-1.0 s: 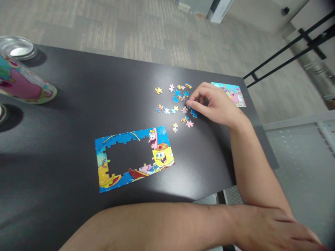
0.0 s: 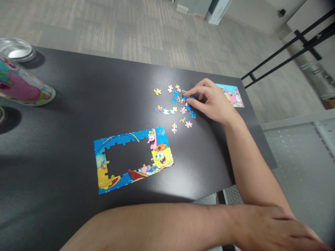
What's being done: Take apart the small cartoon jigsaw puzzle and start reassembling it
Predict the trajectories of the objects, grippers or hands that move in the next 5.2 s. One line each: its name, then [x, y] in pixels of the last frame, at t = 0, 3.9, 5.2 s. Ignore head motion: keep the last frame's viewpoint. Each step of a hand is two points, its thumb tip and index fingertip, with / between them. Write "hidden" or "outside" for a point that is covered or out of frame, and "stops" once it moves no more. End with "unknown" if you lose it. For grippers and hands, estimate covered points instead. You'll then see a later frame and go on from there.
pink and yellow puzzle piece: [174, 128] [154, 148] [141, 160]
right hand: [188, 101]/[184, 99] [155, 151]/[154, 151] [139, 158]/[131, 160]

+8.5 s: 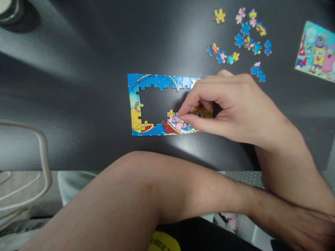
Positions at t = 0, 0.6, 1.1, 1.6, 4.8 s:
yellow-green and pink puzzle piece: [253, 17] [253, 17] [253, 17] [253, 17] [186, 117]
right hand: [186, 121]/[181, 123] [211, 79]/[203, 78] [263, 22]/[263, 34] [259, 37]/[256, 32] [185, 124]/[189, 126]

